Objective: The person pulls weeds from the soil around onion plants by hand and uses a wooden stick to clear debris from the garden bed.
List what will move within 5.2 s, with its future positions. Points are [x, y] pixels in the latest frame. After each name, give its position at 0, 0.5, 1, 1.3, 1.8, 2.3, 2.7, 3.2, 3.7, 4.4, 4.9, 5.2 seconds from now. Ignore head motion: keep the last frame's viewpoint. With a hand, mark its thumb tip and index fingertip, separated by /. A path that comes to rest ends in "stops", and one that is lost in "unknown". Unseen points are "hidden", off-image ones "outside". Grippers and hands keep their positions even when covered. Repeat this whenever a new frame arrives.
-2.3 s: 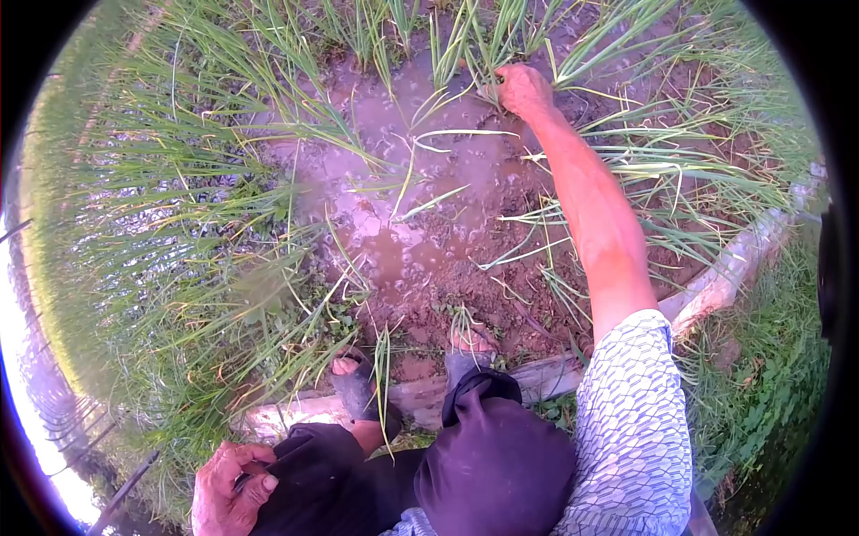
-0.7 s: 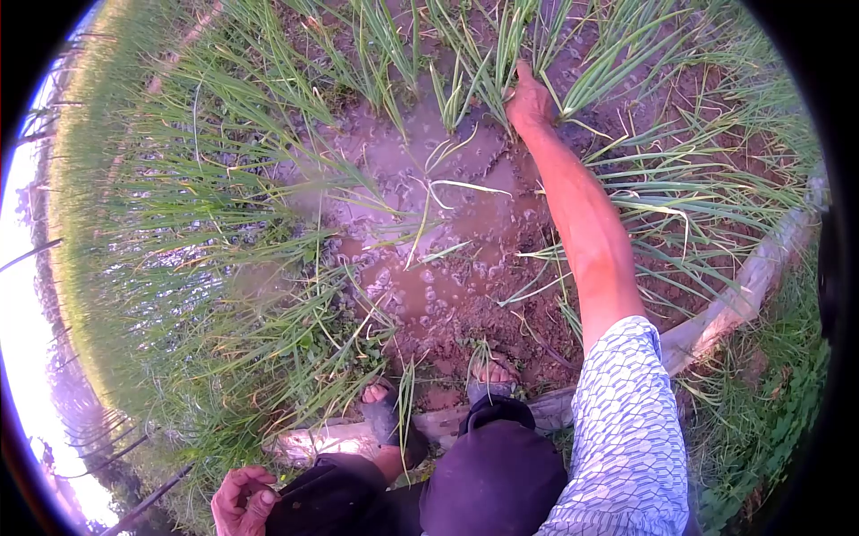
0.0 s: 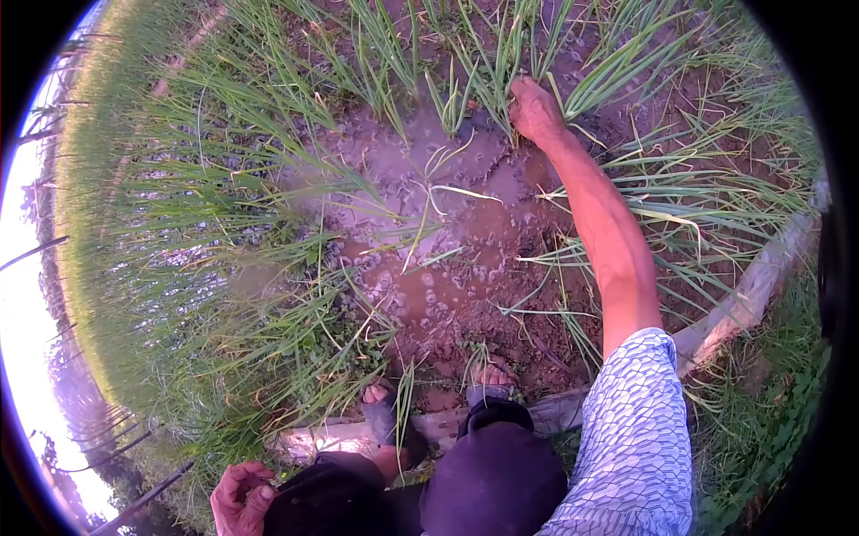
small bunch of green weeds: [513, 94] [509, 93] [515, 100] [518, 104] hidden hidden hidden hidden hidden [484, 63] [478, 68] [445, 79]
left hand: [267, 490]/[264, 472] [268, 493]/[260, 470] [263, 487]/[256, 465] [268, 486]/[253, 465] [264, 491]/[257, 466] [258, 497]/[256, 472] [258, 495]/[256, 473] [259, 492]/[252, 469] [236, 489]/[229, 468] [303, 480]/[304, 474] [404, 449]/[409, 445] [403, 448]/[408, 444]
right hand: [510, 101]/[507, 89] [500, 98]/[501, 87] [497, 75]/[495, 80] [511, 115]/[513, 110] [477, 105]/[476, 100] [487, 101]/[493, 96] [478, 108]/[475, 105] [460, 112]/[464, 104] [468, 95]/[475, 89] [486, 71]/[489, 61] [470, 74]/[473, 59] [446, 89]/[440, 78]

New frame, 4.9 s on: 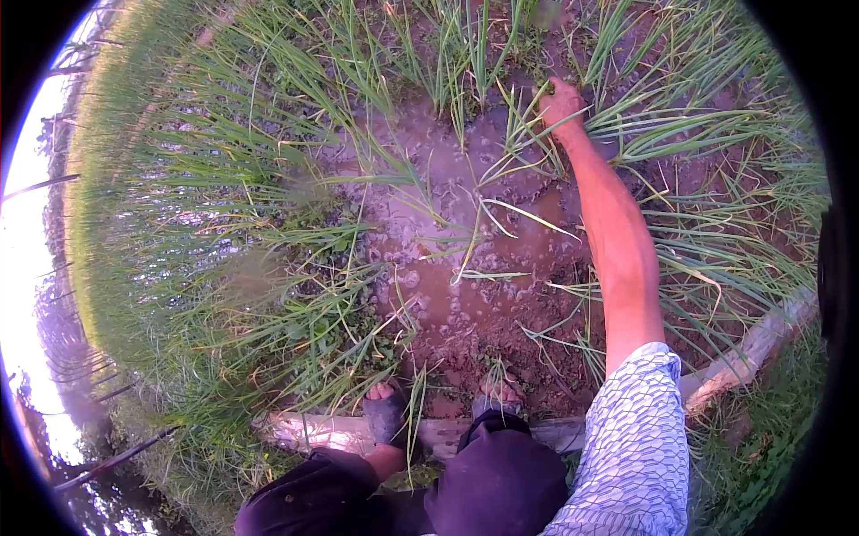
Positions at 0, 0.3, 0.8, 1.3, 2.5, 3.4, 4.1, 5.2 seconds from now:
small bunch of green weeds: [546, 88] [513, 92] hidden hidden [558, 116] [706, 342] hidden hidden
left hand: [405, 452]/[409, 448] [404, 452]/[408, 447] [399, 440]/[403, 436] [388, 433]/[391, 428] [331, 450]/[333, 443] [239, 443]/[258, 425] [237, 480]/[245, 436] [281, 502]/[259, 465]
right hand: [538, 93]/[542, 78] [512, 102]/[507, 89] [508, 95]/[510, 70] [496, 73]/[496, 83] [551, 113]/[555, 111] [703, 352]/[706, 351] [583, 463]/[583, 459] [584, 298]/[587, 280]

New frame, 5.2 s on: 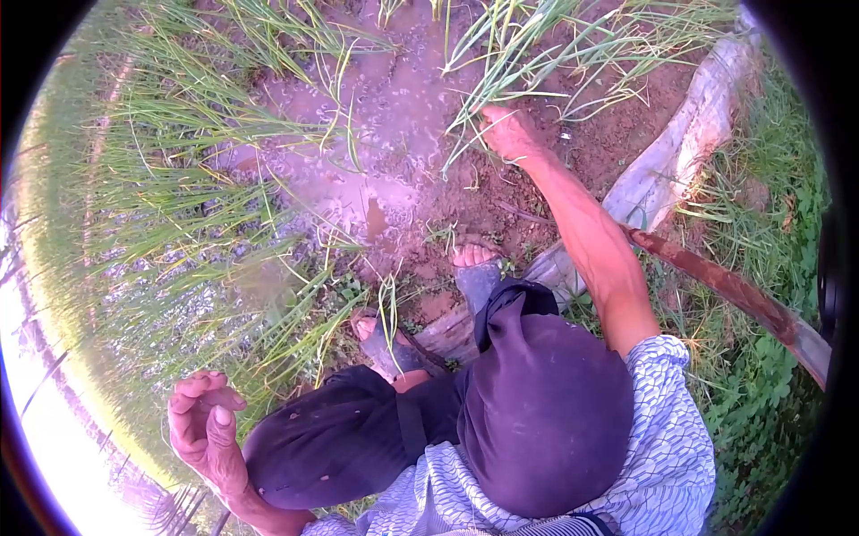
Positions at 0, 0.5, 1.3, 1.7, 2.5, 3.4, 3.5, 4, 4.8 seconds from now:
left hand: [224, 411]/[201, 380] [231, 398]/[213, 371] [234, 387]/[222, 367] [234, 382]/[224, 367] [240, 363]/[228, 352] [231, 368]/[230, 347] [230, 364]/[229, 342] [237, 367]/[234, 343] [251, 407]/[244, 382]
right hand: [486, 125]/[477, 109] [481, 115]/[481, 110] [504, 55]/[507, 62] [514, 48]/[513, 45] [491, 51]/[493, 44] [503, 40]/[508, 39] [492, 32]/[504, 41] [506, 42]/[508, 39] [558, 27]/[563, 31]

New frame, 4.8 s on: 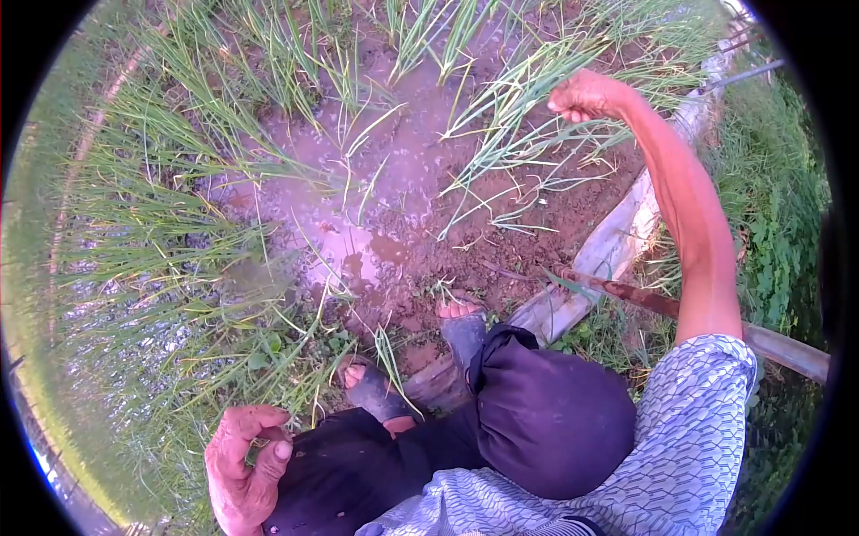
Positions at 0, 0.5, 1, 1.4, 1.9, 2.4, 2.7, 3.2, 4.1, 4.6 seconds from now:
left hand: [301, 448]/[281, 423] [283, 440]/[265, 420] [290, 406]/[270, 398] [284, 412]/[263, 400] [283, 428]/[265, 404] [282, 485]/[270, 465] [292, 464]/[289, 443] [316, 463]/[313, 442] [404, 409]/[404, 378] [565, 449]/[575, 432]
right hand: [557, 110]/[560, 113] [523, 132]/[510, 116] [510, 118]/[508, 115] [486, 123]/[489, 119] [525, 107]/[525, 107] [640, 170]/[637, 168] [553, 204]/[551, 199] [694, 334]/[689, 336] [731, 353]/[693, 306] [714, 402]/[690, 380]

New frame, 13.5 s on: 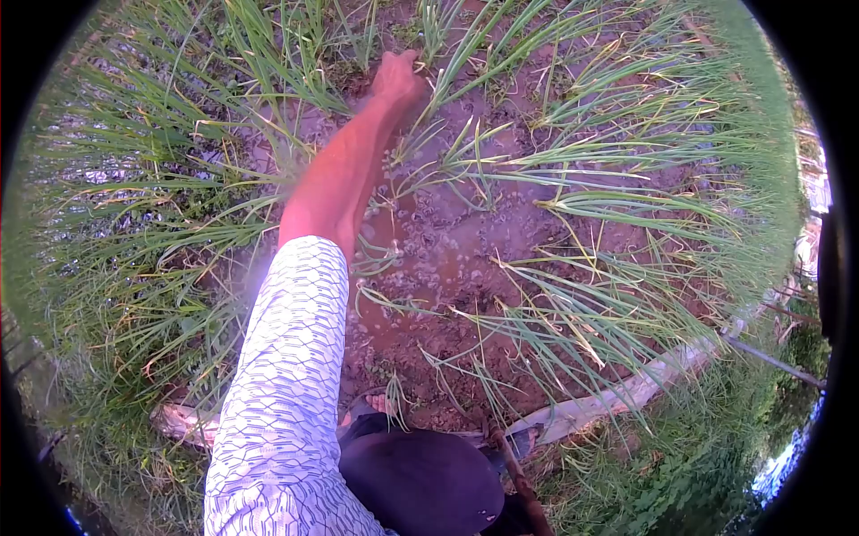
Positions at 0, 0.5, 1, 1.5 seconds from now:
small tuft of leafy weeds: [411, 56] [401, 61] [389, 67] [376, 74]

